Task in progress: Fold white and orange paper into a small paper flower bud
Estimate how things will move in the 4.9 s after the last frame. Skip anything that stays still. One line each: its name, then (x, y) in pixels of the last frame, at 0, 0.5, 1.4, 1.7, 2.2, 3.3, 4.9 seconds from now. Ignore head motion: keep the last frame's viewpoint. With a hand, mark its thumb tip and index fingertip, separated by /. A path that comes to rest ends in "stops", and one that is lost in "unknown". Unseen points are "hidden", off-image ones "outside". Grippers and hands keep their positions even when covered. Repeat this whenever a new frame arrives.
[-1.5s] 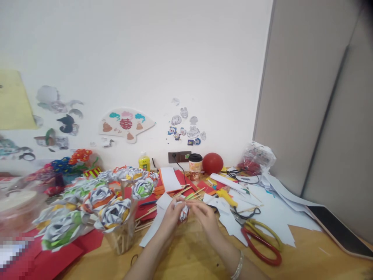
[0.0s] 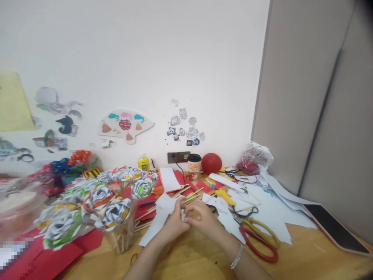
white and orange paper flower bud: (183, 215) (187, 218) (189, 235) (188, 234) (190, 229) (187, 214) (188, 217)
left hand: (190, 223)/(186, 198) (190, 207)/(191, 204) (189, 222)/(187, 223) (187, 220)/(185, 224) (187, 218)/(186, 220) unknown
right hand: (185, 218)/(185, 215) (191, 206)/(193, 208) (189, 223)/(191, 221) (191, 221)/(190, 221) (193, 218)/(187, 218) (192, 208)/(186, 210) (190, 209)/(187, 206)

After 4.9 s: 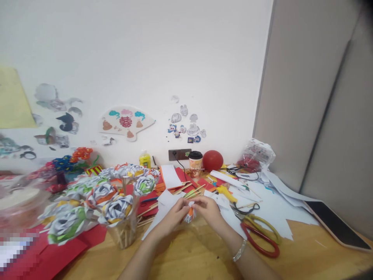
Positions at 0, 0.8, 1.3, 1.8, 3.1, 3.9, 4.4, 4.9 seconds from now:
white and orange paper flower bud: (189, 213) (191, 216) (190, 211) (191, 208) (192, 215) (193, 227) (192, 228) (192, 225)
right hand: (191, 205)/(189, 203) (193, 204)/(194, 208) (195, 202)/(196, 205) (194, 201)/(193, 199) (191, 205)/(192, 207) (191, 215)/(193, 216) (191, 217)/(192, 217) (193, 213)/(194, 212)

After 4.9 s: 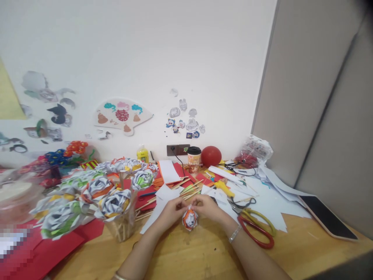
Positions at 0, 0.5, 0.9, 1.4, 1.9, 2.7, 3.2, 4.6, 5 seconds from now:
white and orange paper flower bud: (190, 219) (186, 210) (185, 205) (182, 201) (181, 200) (188, 201) (183, 201) (180, 203) (187, 198)
left hand: (190, 206)/(187, 209) (190, 197)/(190, 205) (186, 195)/(187, 200) (183, 192)/(185, 193) (183, 192)/(185, 195) (192, 209)/(189, 188) (192, 205)/(187, 194) (191, 201)/(191, 202) (194, 203)/(186, 181)
right hand: (191, 207)/(191, 206) (190, 202)/(189, 203) (192, 203)/(185, 198) (187, 208)/(182, 193) (193, 198)/(189, 185) (187, 208)/(185, 190) (187, 207)/(184, 189) (192, 199)/(188, 195) (195, 194)/(191, 186)

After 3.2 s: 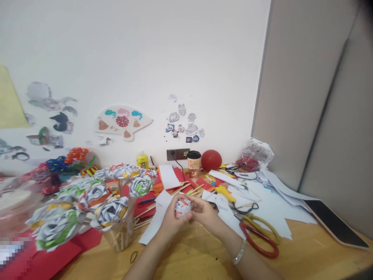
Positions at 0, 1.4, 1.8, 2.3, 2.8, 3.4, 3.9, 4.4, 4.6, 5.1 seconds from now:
left hand: (192, 211)/(187, 200) (191, 207)/(191, 208) (194, 210)/(185, 186) (191, 207)/(188, 195) (190, 207)/(189, 201) (191, 204)/(191, 207) (195, 207)/(195, 210) (193, 204)/(195, 209) (192, 204)/(195, 209) (188, 201)/(192, 203)
right hand: (187, 213)/(184, 194) (192, 206)/(188, 201) (195, 199)/(191, 192) (192, 204)/(188, 197) (195, 199)/(191, 202) (192, 207)/(188, 197) (192, 207)/(187, 201) (194, 207)/(187, 198) (193, 207)/(187, 198) (190, 207)/(187, 195)

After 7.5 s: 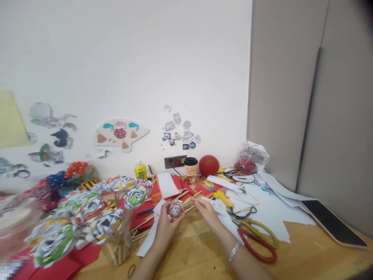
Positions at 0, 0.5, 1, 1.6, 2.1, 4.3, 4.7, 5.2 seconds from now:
white and orange paper flower bud: (175, 209) (176, 207) (174, 208) (169, 207) (166, 206) (183, 221) (186, 226) (185, 230)
thin wooden stick: hidden hidden (188, 215) (188, 223) (187, 225) (221, 212) stops
left hand: (182, 214)/(174, 204) (180, 211)/(174, 200) (176, 215)/(174, 203) (174, 209)/(169, 202) (168, 210)/(166, 200) (188, 225)/(183, 216) (184, 216)/(187, 218) (186, 220)/(187, 225)
right hand: (194, 201)/(189, 198) (190, 210)/(187, 200) (190, 214)/(182, 213) (182, 226)/(183, 228) (184, 225)/(180, 215) (189, 212)/(193, 214) (190, 215)/(194, 218) (188, 217)/(193, 221)

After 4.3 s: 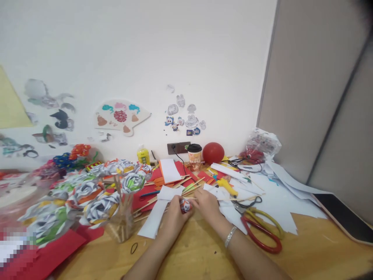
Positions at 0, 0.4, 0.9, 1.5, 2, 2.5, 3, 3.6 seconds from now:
white and orange paper flower bud: (185, 205) (188, 210) (186, 214) (187, 216) (186, 212) (186, 205) (186, 205) (189, 201)
thin wooden stick: (224, 200) (227, 199) (227, 200) (223, 200) (197, 200) (193, 199) stops
left hand: (190, 209)/(184, 201) (186, 201)/(189, 203) (188, 205)/(188, 210) (184, 208)/(187, 211) (182, 205)/(185, 209) (180, 200)/(185, 200) (181, 202)/(185, 199) (184, 200)/(190, 193)
right hand: (191, 197)/(194, 200) (192, 200)/(196, 203) (190, 202)/(195, 205) (191, 204)/(193, 207) (198, 198)/(194, 199) (186, 220)/(184, 194) (187, 215)/(181, 196) (189, 209)/(185, 191)

